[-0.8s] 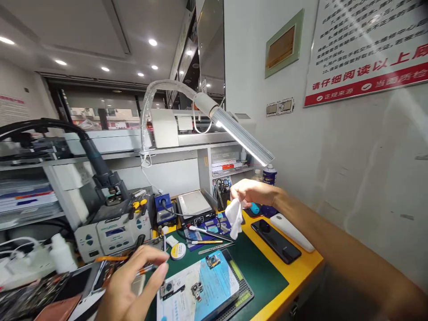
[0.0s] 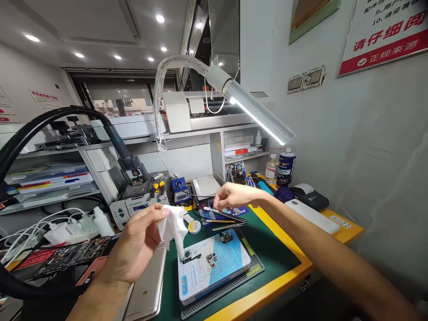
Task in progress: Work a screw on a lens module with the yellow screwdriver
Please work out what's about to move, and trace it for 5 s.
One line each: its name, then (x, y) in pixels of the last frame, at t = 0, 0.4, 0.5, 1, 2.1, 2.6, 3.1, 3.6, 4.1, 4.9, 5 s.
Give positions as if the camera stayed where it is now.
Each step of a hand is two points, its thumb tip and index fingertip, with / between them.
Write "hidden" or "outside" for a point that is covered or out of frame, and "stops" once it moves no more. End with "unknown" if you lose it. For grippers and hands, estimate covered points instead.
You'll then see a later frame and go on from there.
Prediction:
white cleaning cloth: (174, 227) (174, 231) (173, 234) (180, 235) (180, 239) (177, 235) (177, 234) (199, 234) (228, 235) (208, 223) (206, 225)
metal tweezers: (225, 228) (225, 228) (218, 224) (207, 191) (202, 195) (203, 203) (208, 209) (223, 209) (247, 224) (222, 209) (219, 211)
left hand: (172, 212)/(167, 215) (177, 213)/(171, 217) (178, 215)/(175, 218) (187, 217)/(182, 222) (184, 219)/(182, 225) (182, 216)/(183, 221) (178, 218)/(181, 224) (197, 238)/(197, 224) (214, 209)/(236, 224) (211, 217)/(214, 211) (210, 219)/(211, 211)
right hand: (218, 212)/(219, 213) (228, 227)/(234, 226) (228, 224)/(233, 221) (208, 200)/(207, 195) (201, 204)/(203, 202) (197, 218)/(196, 212) (203, 221)/(202, 215) (225, 211)/(228, 210) (249, 224)/(252, 223) (218, 221)/(222, 220) (216, 226)/(220, 225)

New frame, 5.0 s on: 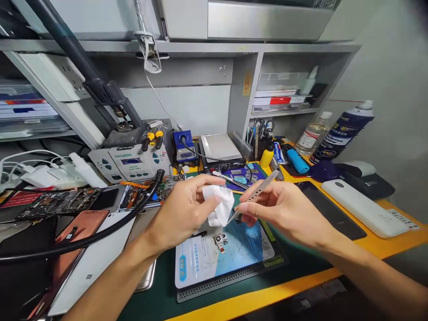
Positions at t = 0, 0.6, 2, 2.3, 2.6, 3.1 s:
white cleaning cloth: (219, 204) (221, 210) (223, 207) (224, 207) (224, 210) (225, 212)
metal tweezers: (253, 196) (246, 203) (247, 201) (247, 200) (244, 204) (245, 204)
right hand: (237, 212)/(242, 209) (232, 219)/(237, 216) (231, 215)/(235, 213) (231, 214)/(237, 211) (229, 217)/(236, 217) (229, 219)/(234, 216)

